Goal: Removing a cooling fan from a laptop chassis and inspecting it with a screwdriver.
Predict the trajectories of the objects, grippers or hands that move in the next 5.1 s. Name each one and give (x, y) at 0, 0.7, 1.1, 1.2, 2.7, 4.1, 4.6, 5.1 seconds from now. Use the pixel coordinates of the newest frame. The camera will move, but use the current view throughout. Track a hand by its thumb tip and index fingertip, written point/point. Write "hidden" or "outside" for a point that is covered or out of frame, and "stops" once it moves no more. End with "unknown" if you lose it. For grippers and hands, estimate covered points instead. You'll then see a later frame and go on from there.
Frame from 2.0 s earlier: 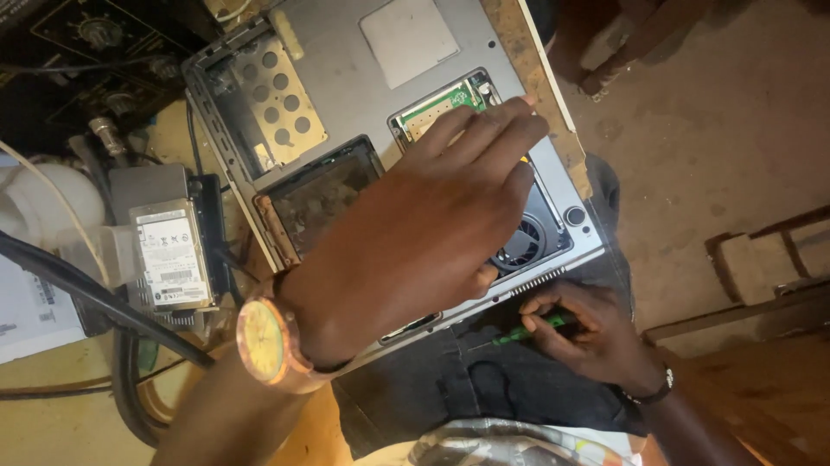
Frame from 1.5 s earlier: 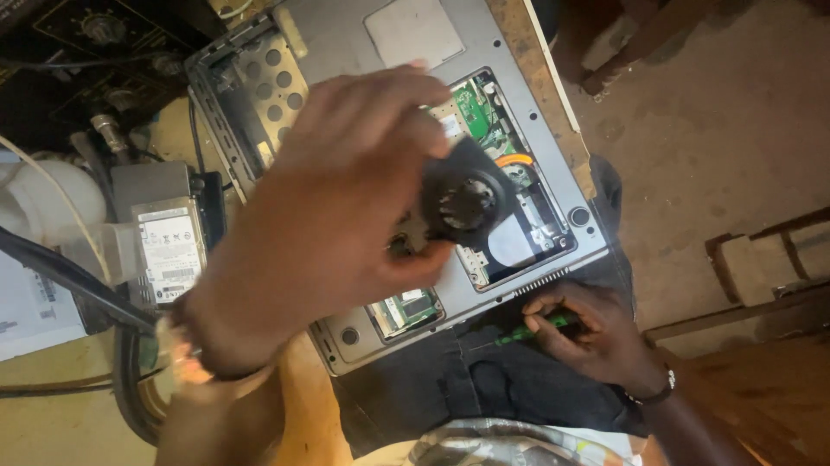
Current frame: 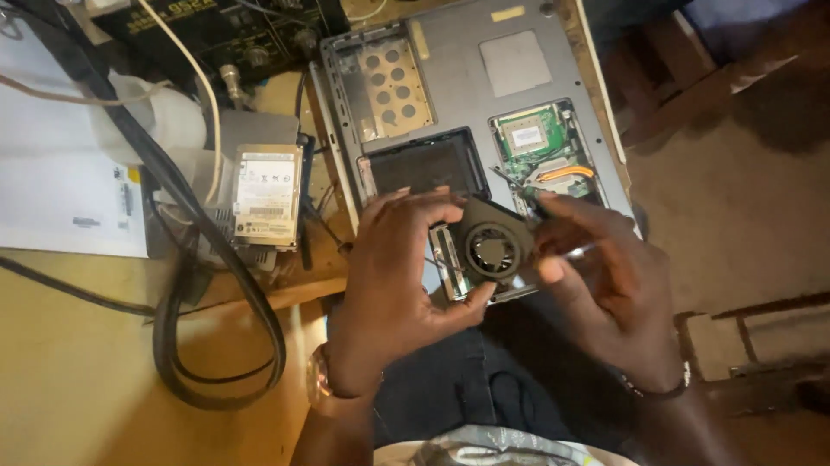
black laptop cooling fan: (493, 245) (496, 212) (498, 222) (496, 221) (326, 213) (358, 201) stops
green-handled screwdriver: (534, 198) (534, 198) (534, 198) (534, 198) (534, 198) (439, 276) stops
left hand: (494, 285)/(459, 213) (527, 251)/(480, 154) (520, 261)/(475, 172) (524, 261)/(473, 169) (261, 204)/(352, 148) (311, 206)/(367, 146) stops
right hand: (550, 262)/(550, 199) (529, 226)/(530, 181) (532, 223)/(529, 179) (531, 221)/(529, 178) (649, 249)/(652, 214) (464, 299)/(461, 262) stops

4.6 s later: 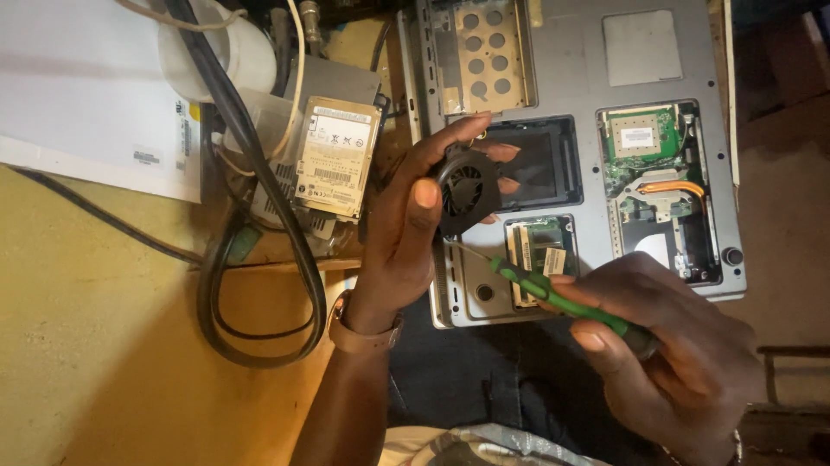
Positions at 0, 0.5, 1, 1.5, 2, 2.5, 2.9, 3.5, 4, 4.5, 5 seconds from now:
black laptop cooling fan: (466, 190) (467, 191) (467, 191) (468, 187) (458, 179) (424, 162) (427, 159) (426, 163) (418, 158) (421, 163) (495, 226)
green-handled screwdriver: (552, 295) (555, 296) (556, 297) (563, 281) (560, 271) (500, 247) (501, 245) (518, 233) (502, 232) (511, 240) (567, 325)
left hand: (427, 196)/(478, 122) (427, 197)/(479, 122) (428, 202)/(479, 122) (441, 207)/(450, 91) (437, 198)/(478, 145) (373, 169)/(449, 121) (377, 166)/(452, 119) (379, 166)/(451, 123) (371, 168)/(446, 116) (371, 166)/(447, 123) (449, 221)/(515, 186)
right hand: (577, 323)/(570, 278) (575, 323)/(574, 279) (578, 324)/(576, 277) (589, 302)/(590, 283) (576, 298)/(573, 242) (528, 249)/(507, 223) (522, 253)/(516, 238) (526, 234)/(541, 207) (545, 234)/(542, 194) (558, 248)/(526, 211) (599, 348)/(587, 312)

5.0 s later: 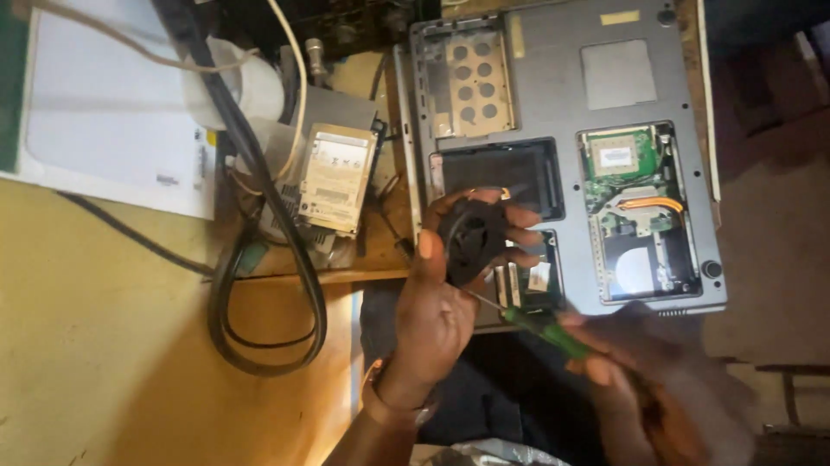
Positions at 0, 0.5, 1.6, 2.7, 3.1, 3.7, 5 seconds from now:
black laptop cooling fan: (472, 239) (472, 235) (458, 236) (453, 238) (454, 238) (449, 232) (473, 233)
green-handled screwdriver: (551, 334) (556, 334) (557, 321) (556, 315) (560, 314) (547, 312) (609, 220)
left hand: (429, 236)/(492, 203) (430, 230)/(499, 202) (411, 236)/(483, 196) (407, 237)/(480, 196) (407, 235)/(480, 195) (396, 228)/(471, 195) (502, 252)/(506, 180)
right hand: (584, 356)/(571, 322) (584, 321)/(636, 397) (542, 367)/(593, 308) (554, 334)/(582, 304) (568, 329)/(621, 284) (547, 339)/(570, 277) (612, 234)/(653, 189)

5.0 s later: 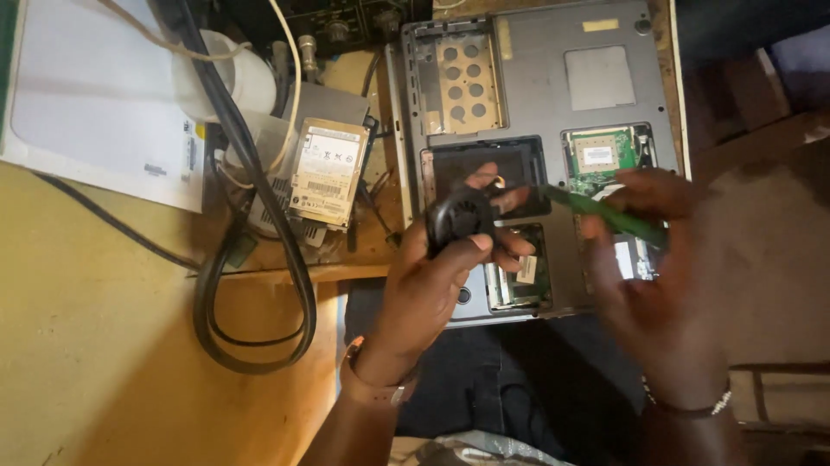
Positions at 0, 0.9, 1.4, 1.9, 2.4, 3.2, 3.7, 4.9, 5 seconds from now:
black laptop cooling fan: (462, 221) (478, 216) (451, 233) (455, 234) (456, 233) (471, 240) stops
green-handled screwdriver: (590, 208) (609, 227) (637, 285) (614, 274) (605, 265) (594, 266) (604, 258) (611, 240) (614, 240)
left hand: (490, 238)/(494, 172) (506, 229)/(526, 218) (474, 237)/(508, 191) (484, 243)/(512, 204) (485, 240)/(511, 203) (502, 246)/(522, 210) stops
right hand: (592, 221)/(630, 179) (610, 241)/(662, 199) (668, 314)/(703, 273) (627, 296)/(650, 268) (618, 279)/(650, 251) (634, 296)/(621, 242) (603, 309)/(637, 229) (633, 246)/(684, 194) (619, 260)/(680, 205)

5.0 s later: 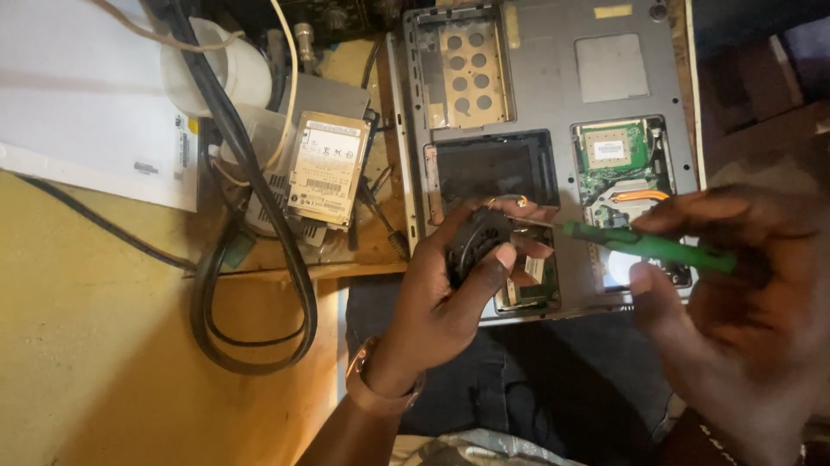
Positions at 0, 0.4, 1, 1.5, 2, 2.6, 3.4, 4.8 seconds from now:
black laptop cooling fan: (479, 243) (480, 245) (477, 240) (490, 234) (492, 228) (477, 234) (475, 246) (484, 252)
green-handled screwdriver: (632, 243) (631, 245) (640, 253) (607, 221) (620, 238) (616, 286) (591, 299) (613, 300)
left hand: (509, 250)/(529, 212) (514, 251)/(529, 212) (509, 246)/(523, 207) (523, 247)/(523, 173) (523, 232)/(529, 182) (509, 241)/(519, 186) (505, 252)/(524, 180) (519, 252)/(540, 199)
right hand: (636, 264)/(704, 208) (637, 258)/(685, 227) (665, 252)/(716, 217) (603, 225)/(630, 190) (625, 244)/(657, 212) (650, 308)/(683, 268) (610, 321)/(641, 285) (692, 335)/(661, 262)

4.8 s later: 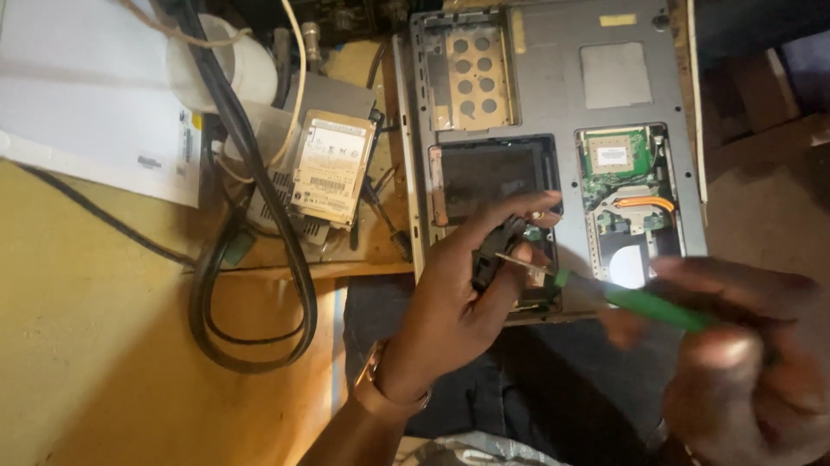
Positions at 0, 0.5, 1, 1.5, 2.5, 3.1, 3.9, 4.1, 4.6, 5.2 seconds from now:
black laptop cooling fan: (498, 249) (501, 251) (498, 247) (500, 247) (499, 244) (495, 235) (500, 235) (489, 233) (482, 241) (405, 230)
green-handled screwdriver: (628, 299) (632, 299) (632, 291) (628, 298) (623, 287) (629, 261) (618, 219) (537, 258) (505, 263) (562, 159)
left hand: (534, 250)/(555, 197) (533, 254)/(553, 201) (532, 250)/(552, 199) (534, 249)/(551, 200) (537, 253)/(550, 195) (532, 247)/(539, 190) (531, 249)/(531, 182) (519, 269)/(533, 190) (503, 268)/(527, 191) (426, 224)/(421, 185)
right hand: (711, 334)/(675, 262) (622, 337)/(694, 297) (648, 316)/(749, 205) (677, 315)/(720, 232) (665, 305)/(679, 234) (648, 266)/(716, 190) (564, 245)/(571, 217) (531, 247)/(517, 225) (520, 236)/(507, 221) (548, 171)/(564, 175)

